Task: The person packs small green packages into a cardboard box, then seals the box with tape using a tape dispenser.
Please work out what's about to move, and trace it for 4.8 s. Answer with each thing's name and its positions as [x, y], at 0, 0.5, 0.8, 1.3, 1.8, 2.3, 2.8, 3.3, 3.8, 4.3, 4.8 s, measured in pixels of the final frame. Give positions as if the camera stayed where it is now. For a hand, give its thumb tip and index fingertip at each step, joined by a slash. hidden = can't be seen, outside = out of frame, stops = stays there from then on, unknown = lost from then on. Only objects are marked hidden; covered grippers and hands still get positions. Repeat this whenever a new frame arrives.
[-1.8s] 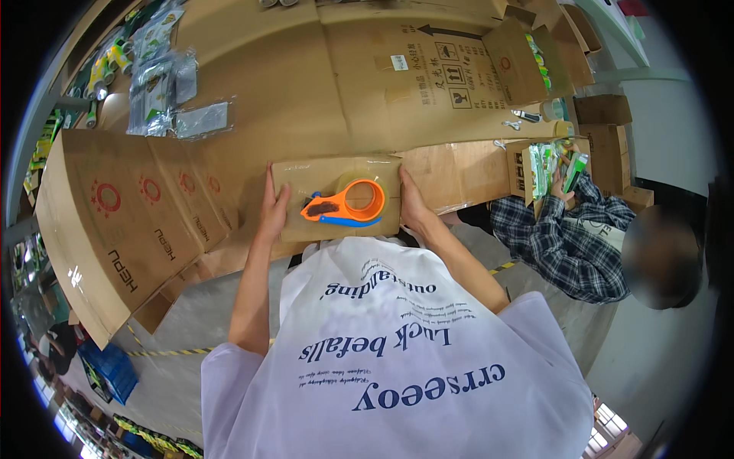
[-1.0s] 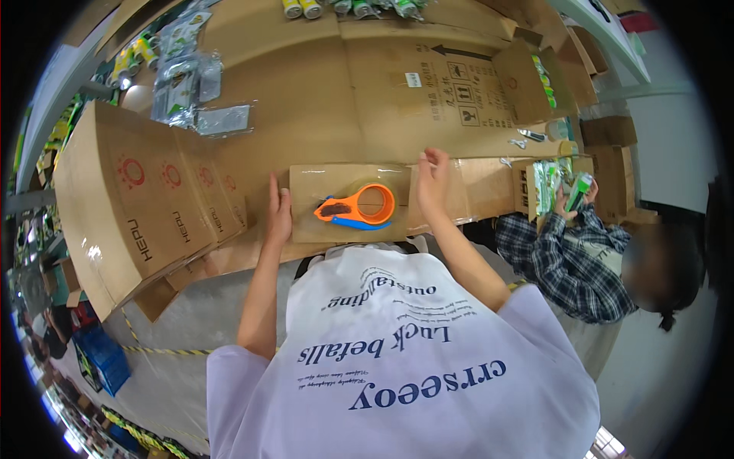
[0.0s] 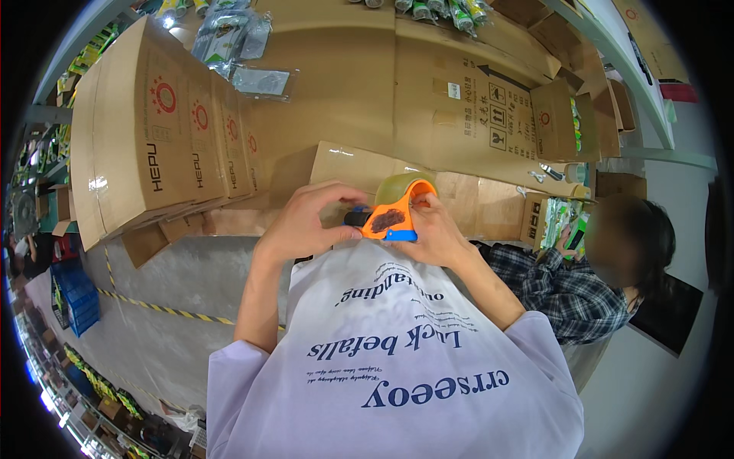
orange and blue tape dispenser: [392, 215] [376, 226] [363, 207] [384, 202] [388, 202] [389, 202] [395, 197] [403, 213] [443, 264] [442, 239] [476, 211]
closed cardboard box: [367, 186] [367, 186] [367, 186] [367, 186] [367, 186] [367, 186] [376, 180] [376, 184] [379, 185] stops
left hand: [355, 241]/[364, 198] [346, 208]/[351, 203] [319, 184]/[321, 185] [299, 169]/[289, 167] [313, 170]/[304, 169] [308, 171]/[296, 172] [337, 176]/[343, 125] [328, 172]/[372, 129] [322, 170]/[361, 126] [330, 164]/[371, 123] [333, 168]/[370, 124]
right hand: [393, 241]/[393, 215] [384, 246]/[389, 238] [368, 221]/[380, 222] [383, 212]/[391, 205] [390, 215]/[397, 207] [393, 214]/[401, 210] [396, 204]/[395, 205] [407, 218]/[408, 227] [446, 272]/[451, 281] [435, 233]/[440, 236] [459, 217]/[475, 217]

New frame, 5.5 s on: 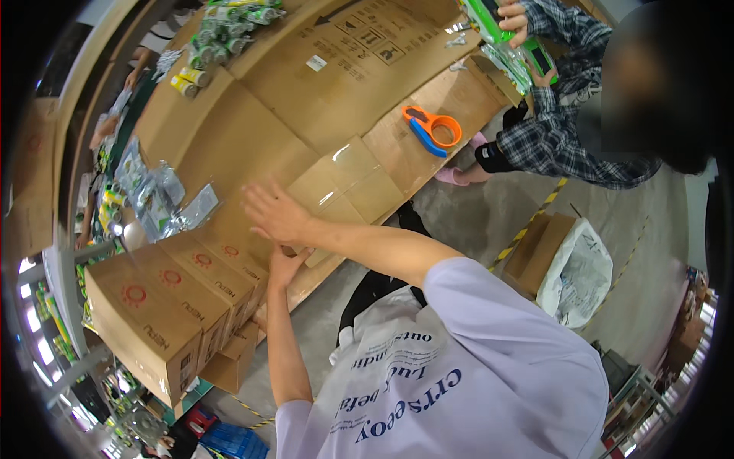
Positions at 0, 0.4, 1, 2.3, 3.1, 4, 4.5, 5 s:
closed cardboard box: [342, 193] [328, 203] [333, 198] [322, 208] [268, 199] [240, 214] [240, 220] [240, 220]
left hand: [309, 250]/[281, 224] [307, 244]/[270, 214] [277, 225]/[270, 215] [269, 237]/[285, 230] [291, 245]/[303, 226] [284, 241]/[287, 238] [314, 255]/[310, 267] [356, 42]/[354, 36]
right hand: [256, 224]/[249, 197] [331, 144]/[328, 115] [275, 213]/[271, 188] [349, 151]/[349, 146] [259, 109]/[256, 134] [246, 197]/[252, 182] [406, 138]/[416, 133] [410, 154]/[421, 147]

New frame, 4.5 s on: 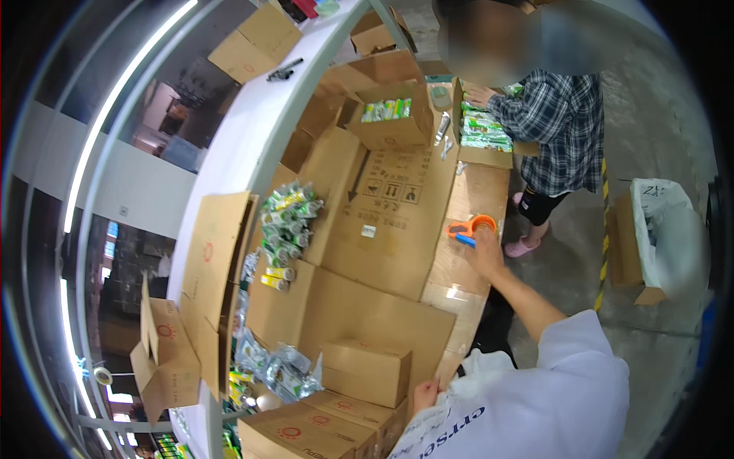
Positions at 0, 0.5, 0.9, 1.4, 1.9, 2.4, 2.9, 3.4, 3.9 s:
orange and blue tape dispenser: [471, 229] [478, 244] [470, 248] [477, 238] [474, 216] [484, 221] stops
cardboard box of green packages: [390, 118] [390, 118] [392, 120] [377, 230] [430, 272] [433, 273] [427, 291] [417, 305] [418, 310]
left hand: [438, 377]/[439, 388] [387, 203]/[382, 198] [366, 138]/[368, 138] [396, 264]/[394, 262] [440, 314]/[427, 304] [393, 315]/[382, 313] [402, 350]/[413, 354] [418, 353]/[411, 359] [443, 345]/[438, 340]
right hand: [464, 253]/[469, 243] [477, 260]/[482, 249] [473, 266]/[478, 257] [478, 253]/[481, 241] [479, 229]/[484, 223] [466, 246]/[470, 232] [460, 240]/[440, 235] [433, 256]/[421, 248] [435, 255]/[433, 253]

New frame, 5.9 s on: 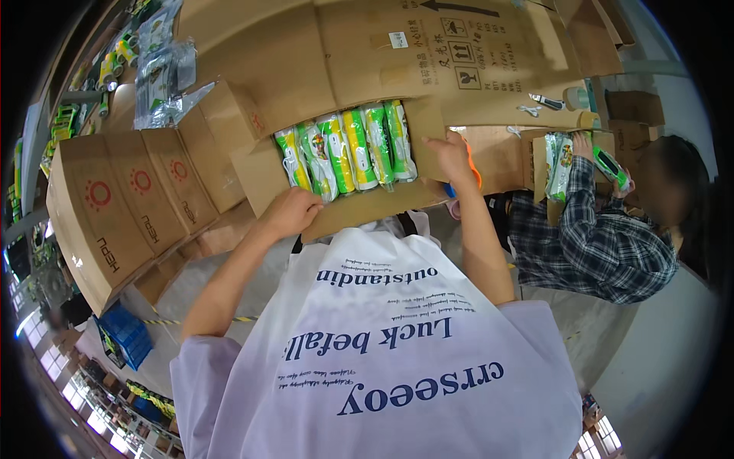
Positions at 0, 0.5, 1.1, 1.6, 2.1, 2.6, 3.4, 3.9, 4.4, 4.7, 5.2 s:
orange and blue tape dispenser: [473, 168] [473, 168] [473, 168] [473, 168] [473, 168] [473, 168] [473, 168] [473, 168] [466, 161] [472, 145] [405, 170]
cardboard box of green packages: [346, 153] [344, 152] [343, 152] [347, 156] [345, 151] [345, 140] [353, 169] [373, 179] [372, 175] [371, 179] [350, 174]
left hand: [318, 207]/[312, 210] [312, 206]/[315, 201] [311, 188]/[306, 158] [303, 228]/[309, 190] [315, 185]/[278, 165] [318, 184]/[300, 173] [335, 182]/[321, 122] [357, 202]/[364, 155] [361, 195]/[369, 163] [358, 198]/[367, 165] [365, 154]/[350, 110]
right hand: [425, 136]/[423, 131] [422, 136]/[423, 127] [388, 164]/[383, 126] [416, 188]/[404, 157] [392, 173]/[416, 146] [381, 85]/[395, 59] [343, 166]/[340, 134] [408, 137]/[419, 124] [449, 166]/[461, 177] [471, 147]/[457, 149] [397, 177]/[393, 181]

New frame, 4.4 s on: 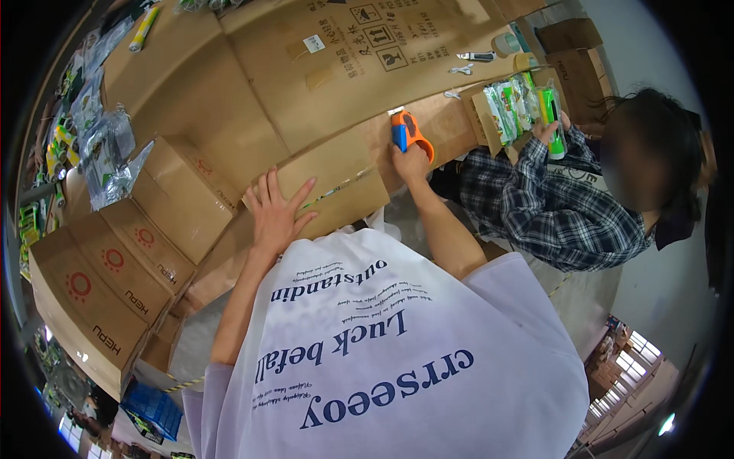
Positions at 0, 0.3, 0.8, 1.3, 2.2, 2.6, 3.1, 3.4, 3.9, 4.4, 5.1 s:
orange and blue tape dispenser: [409, 138] [405, 141] [346, 180] [332, 190] [344, 188] [338, 194] [337, 190] [337, 190] [347, 190] [341, 194] [341, 191]
cardboard box of green packages: [318, 189] [318, 193] [297, 196] [297, 196] [297, 196] [297, 196] [297, 196] [297, 196] [299, 196] stops
left hand: [313, 211]/[312, 180] [311, 213]/[310, 182] [303, 185]/[277, 145] [329, 178]/[322, 157] [308, 116]/[305, 120] [314, 134]/[304, 136] [317, 147]/[306, 148] [316, 142]/[297, 140] [315, 130]/[317, 140] [301, 163]/[295, 162] [308, 170]/[295, 152]
right hand: [393, 147]/[408, 154] [404, 146]/[392, 148] [339, 192]/[338, 193] [326, 204]/[328, 199] [341, 198]/[340, 201] [336, 200]/[337, 209] [335, 196]/[337, 208] [334, 195]/[337, 207] [341, 193]/[343, 205] [338, 201]/[339, 209] [337, 199]/[340, 208]

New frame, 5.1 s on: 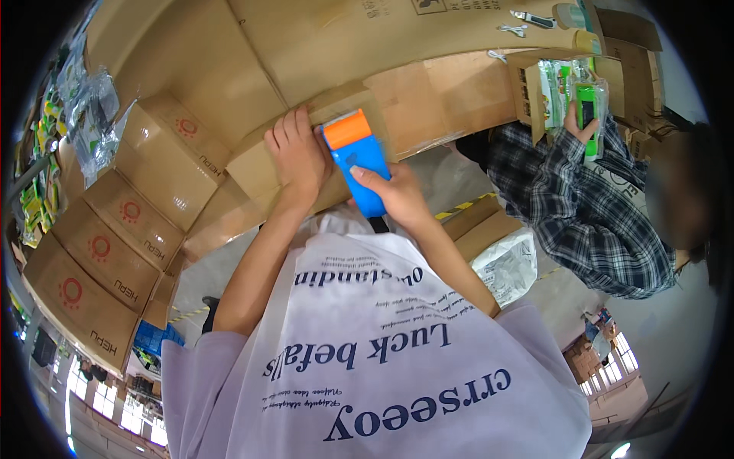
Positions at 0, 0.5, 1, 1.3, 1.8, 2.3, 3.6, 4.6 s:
orange and blue tape dispenser: [359, 161] [378, 198] [386, 215] [377, 190] [436, 228] [434, 225] [351, 243] [298, 198]
cardboard box of green packages: [310, 153] [317, 151] [322, 151] [318, 139] [326, 155] stops
left hand: [319, 126]/[304, 104] [312, 116]/[300, 98] [314, 105]/[304, 88] [312, 96]/[300, 83] [389, 164]/[388, 133] [398, 157]/[373, 105] [312, 297]/[316, 235] [272, 106]/[267, 116]
right hand: [353, 170]/[356, 178] [381, 206]/[378, 220] [387, 221]/[384, 232] [377, 181]/[374, 193] [435, 224]/[430, 233] [435, 225]/[431, 234] [337, 272]/[352, 259] [298, 204]/[300, 209]

